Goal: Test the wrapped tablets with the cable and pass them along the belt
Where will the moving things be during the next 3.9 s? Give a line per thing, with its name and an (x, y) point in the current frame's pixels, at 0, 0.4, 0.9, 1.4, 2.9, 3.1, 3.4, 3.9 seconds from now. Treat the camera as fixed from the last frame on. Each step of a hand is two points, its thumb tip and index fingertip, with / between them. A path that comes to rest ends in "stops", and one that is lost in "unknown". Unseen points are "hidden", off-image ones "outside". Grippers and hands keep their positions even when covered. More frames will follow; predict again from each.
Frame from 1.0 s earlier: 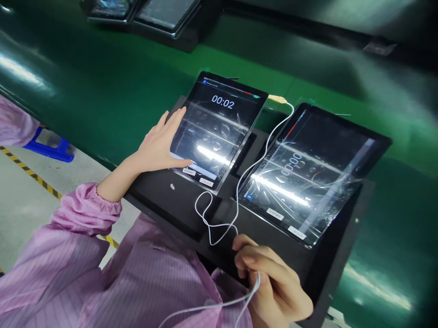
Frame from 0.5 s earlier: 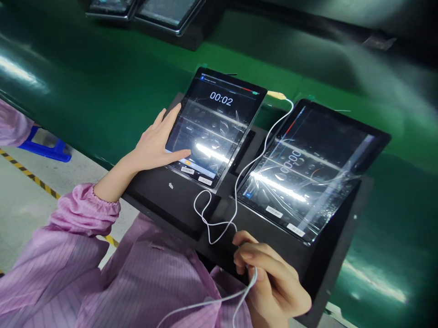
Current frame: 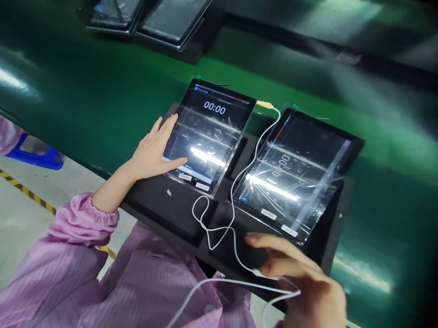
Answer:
white earphone cable with yellow plug: (233, 217) (230, 202) (230, 198) (228, 197) (227, 188) (228, 190) (231, 192) (230, 196)
wrapped tablet with two white labels: (296, 175) (296, 175) (296, 175) (296, 175) (278, 160) (280, 160) stops
left hand: (189, 160)/(177, 115) (182, 153)/(171, 109) (179, 152)/(170, 111) (177, 148)/(168, 116) (283, 99)/(270, 95) (287, 99)/(279, 100) (298, 97)/(290, 105) (295, 99)/(294, 107)
right hand: (342, 288)/(267, 276) (277, 109)/(270, 118) (249, 96)/(241, 105) (246, 96)/(242, 109) (371, 111)/(368, 120) (368, 108)/(363, 120) (381, 111)/(361, 120) (378, 117)/(352, 123)

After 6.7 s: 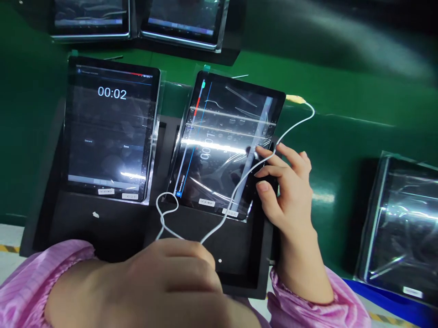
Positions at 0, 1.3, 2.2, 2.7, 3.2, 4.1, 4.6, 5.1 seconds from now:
white earphone cable with yellow plug: (224, 217) (231, 221) (218, 204) (200, 212) (153, 172) (179, 168) (178, 174) (179, 185)
black two-compartment foam tray: (154, 200) (154, 200) (156, 197) (141, 194) (88, 153) outside (24, 40) (13, 15)
wrapped tablet with two white labels: (111, 130) (111, 130) (108, 145) (94, 143) (26, 108) outside outside outside
wrapped tablet with two white labels: (226, 146) (226, 146) (213, 156) (197, 153) (135, 105) (4, 4) outside outside
flat black foam pad: (137, 23) (137, 23) (137, 23) (137, 23) (137, 23) outside outside (219, 72)
wrapped tablet with a central sticker: (90, 16) (90, 16) (90, 16) (90, 16) (90, 16) outside outside (169, 85)
wrapped black tablet without labels: (183, 20) (183, 20) (183, 20) (183, 20) (183, 20) outside outside (310, 60)
left hand: outside (248, 318)/(254, 302) (118, 263)/(119, 245) (100, 247)/(100, 235) unknown
right hand: (255, 182)/(253, 178) (296, 181)/(276, 191) (265, 102)/(259, 108) (363, 133)/(318, 156) (224, 55)/(217, 65) (221, 47)/(217, 56) (247, 61)/(250, 87) (244, 138)/(245, 157)

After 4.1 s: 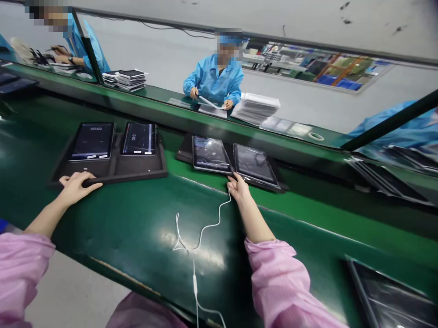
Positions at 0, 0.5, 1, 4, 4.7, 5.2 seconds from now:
white earphone cable with yellow plug: (200, 241) (202, 247) (210, 257) hidden (261, 318) outside
black two-compartment foam tray: (113, 158) (133, 145) (136, 138) (175, 147) stops
wrapped tablet with two white labels: (94, 142) (124, 127) (130, 121) (164, 129) stops
wrapped tablet with two white labels: (140, 138) (158, 134) (160, 130) (201, 145) stops
flat black foam pad: (230, 162) (234, 165) (244, 197) (238, 245) stops
wrapped tablet with a central sticker: (210, 154) (218, 163) (219, 193) (197, 236) (203, 235) (203, 235)
wrapped black tablet without labels: (255, 166) (263, 173) (278, 207) (278, 261) stops
left hand: (102, 184)/(95, 182) (115, 155)/(110, 156) (119, 149)/(114, 144) (172, 264)/(165, 219) (183, 211)/(178, 191) (182, 221)/(179, 198)
right hand: (234, 171)/(231, 173) (250, 183)/(253, 194) (257, 228)/(259, 243) unknown

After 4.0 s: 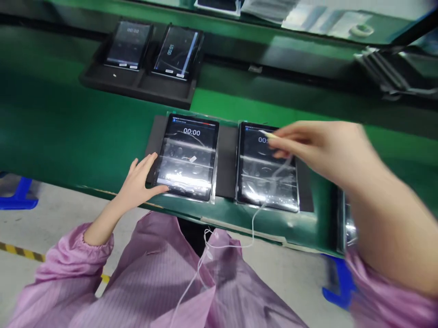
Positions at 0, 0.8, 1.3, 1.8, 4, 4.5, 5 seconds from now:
left hand: (169, 186)/(158, 153) (174, 141)/(168, 124) (174, 149)/(169, 130) (182, 152)/(173, 127) (177, 173)/(168, 141) (187, 183)/(170, 143) (194, 188)/(172, 143)

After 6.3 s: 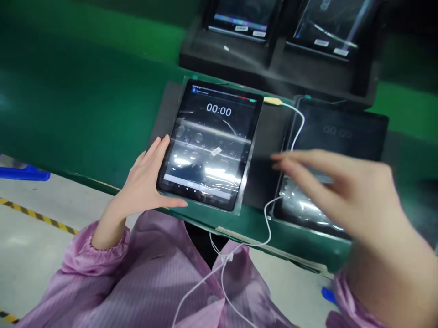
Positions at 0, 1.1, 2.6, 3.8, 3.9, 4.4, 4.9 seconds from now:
white earphone cable with yellow plug: (268, 230) (288, 180) hidden (276, 215) (278, 216) (282, 219) (301, 223)
left hand: (190, 204)/(168, 136) (188, 201)/(168, 142) (168, 170)/(159, 120) (314, 138)/(287, 103) (315, 139)/(286, 102) (332, 139)/(307, 103) (317, 123)/(284, 98)
right hand: (283, 164)/(267, 161) (256, 102)/(247, 107) unknown

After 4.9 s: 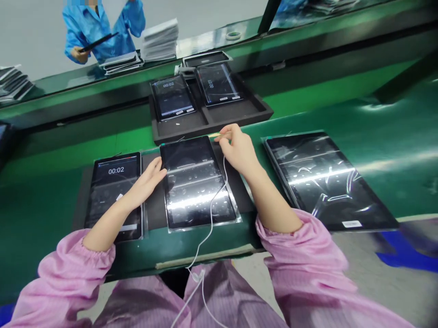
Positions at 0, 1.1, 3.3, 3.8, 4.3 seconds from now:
white earphone cable with yellow plug: (211, 228) (219, 232) (220, 231) (227, 232) (224, 233)
left hand: (166, 169)/(160, 157) (189, 232)/(197, 215) (194, 232)/(189, 202) (195, 231)/(192, 202) (208, 237)/(211, 212)
right hand: (222, 140)/(219, 134) (211, 283)/(208, 285) (211, 316)/(203, 324) outside outside

